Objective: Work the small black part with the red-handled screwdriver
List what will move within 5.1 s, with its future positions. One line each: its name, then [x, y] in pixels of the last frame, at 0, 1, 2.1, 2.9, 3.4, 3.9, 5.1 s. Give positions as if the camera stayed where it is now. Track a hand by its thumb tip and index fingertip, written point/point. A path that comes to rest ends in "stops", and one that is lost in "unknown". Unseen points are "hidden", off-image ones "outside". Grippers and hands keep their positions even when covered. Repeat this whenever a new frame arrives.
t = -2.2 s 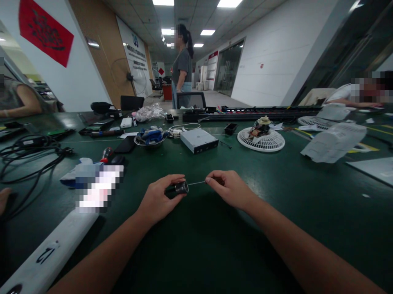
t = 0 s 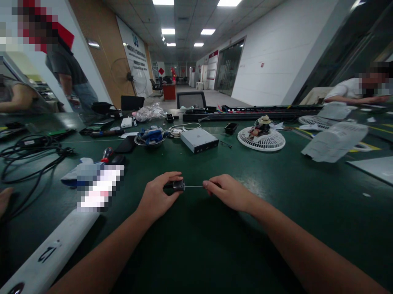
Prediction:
small black cylindrical part: [176, 186] [176, 185] [183, 187] [186, 194] [170, 178] [174, 181] [176, 187]
red-handled screwdriver: [204, 186] [207, 182] [209, 171] [202, 171] [202, 175] [202, 178] [204, 177]
small round dark insert: hidden [195, 189] [194, 184] [192, 195] [174, 177] [179, 181] [181, 186]
left hand: [180, 190]/[181, 174] [179, 189]/[181, 173] [184, 194]/[187, 179] [187, 199]/[194, 186] [174, 183]/[171, 164] [176, 186]/[177, 168] [176, 190]/[184, 173]
right hand: [203, 182]/[210, 196] [207, 178]/[217, 192] [196, 187]/[198, 181] [193, 191]/[199, 187] [209, 179]/[200, 172] [209, 181]/[199, 176] [209, 181]/[201, 178]

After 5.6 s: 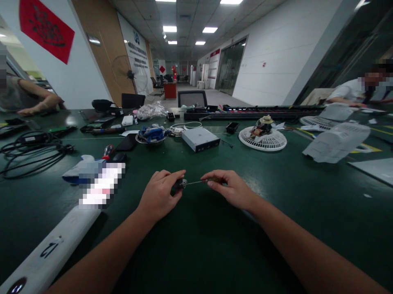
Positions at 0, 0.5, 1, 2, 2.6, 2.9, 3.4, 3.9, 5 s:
small black cylindrical part: [179, 185] [178, 185] [179, 186] [179, 179] [185, 181] [189, 190] [195, 195] [176, 178] [177, 185]
red-handled screwdriver: [204, 180] [205, 179] [208, 180] [210, 166] [216, 161] [204, 171] [207, 168] [208, 171] [205, 177]
small round dark insert: [184, 183] [184, 183] hidden hidden [203, 178] [198, 187] [190, 182] [182, 178] [184, 184]
left hand: [178, 188]/[186, 172] [178, 187]/[185, 171] [179, 191]/[188, 174] [180, 184]/[184, 169] [184, 187]/[189, 174] [190, 196]/[196, 181] [193, 198]/[203, 188] [178, 185]/[178, 166] [180, 189]/[184, 180]
right hand: [208, 183]/[200, 180] [209, 180]/[202, 180] [211, 180]/[204, 180] [204, 185]/[209, 178] [203, 181]/[210, 175] [198, 188]/[203, 183] [196, 193]/[203, 183] [211, 172]/[208, 179] [208, 177]/[203, 180]

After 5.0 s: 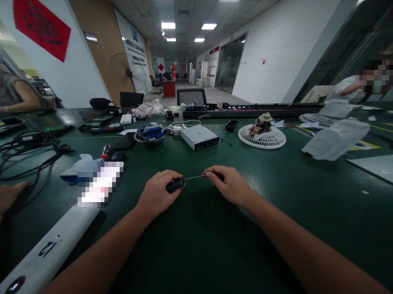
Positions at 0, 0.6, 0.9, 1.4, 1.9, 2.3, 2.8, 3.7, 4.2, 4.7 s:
small black cylindrical part: [176, 184] [176, 183] [174, 182] [178, 187] [184, 194] [186, 194] [189, 190] [176, 184] [177, 186] [178, 187]
red-handled screwdriver: [204, 176] [209, 179] [203, 173] [207, 172] [204, 182] [204, 187] [206, 171] [204, 177] [206, 180] [205, 180]
small round dark insert: [183, 182] [203, 203] [203, 203] [201, 187] [197, 190] [194, 193] [194, 190] [184, 182] [184, 184] [185, 185]
left hand: [179, 187]/[183, 178] [178, 187]/[182, 177] [176, 185]/[179, 176] [181, 190]/[186, 181] [189, 198]/[195, 188] [189, 197]/[196, 187] [190, 195]/[196, 184] [179, 186]/[184, 176] [180, 188]/[186, 178] [181, 188]/[187, 179]
right hand: [207, 175]/[202, 179] [211, 172]/[212, 184] [200, 192]/[204, 188] [202, 192]/[200, 186] [192, 193]/[196, 190] [195, 194]/[204, 193] [193, 188]/[205, 185] [207, 177]/[202, 177] [207, 178]/[203, 181] [206, 178]/[204, 183]

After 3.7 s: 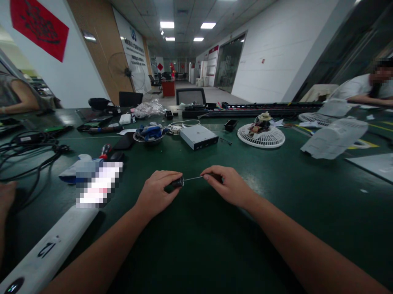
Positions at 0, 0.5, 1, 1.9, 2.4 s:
red-handled screwdriver: [203, 176] [205, 180] [204, 180] [228, 162] [219, 161]
right hand: [206, 176]/[201, 177] [206, 178]/[202, 181] [205, 178]/[203, 182] [226, 169]/[230, 169] [211, 175]/[215, 172]

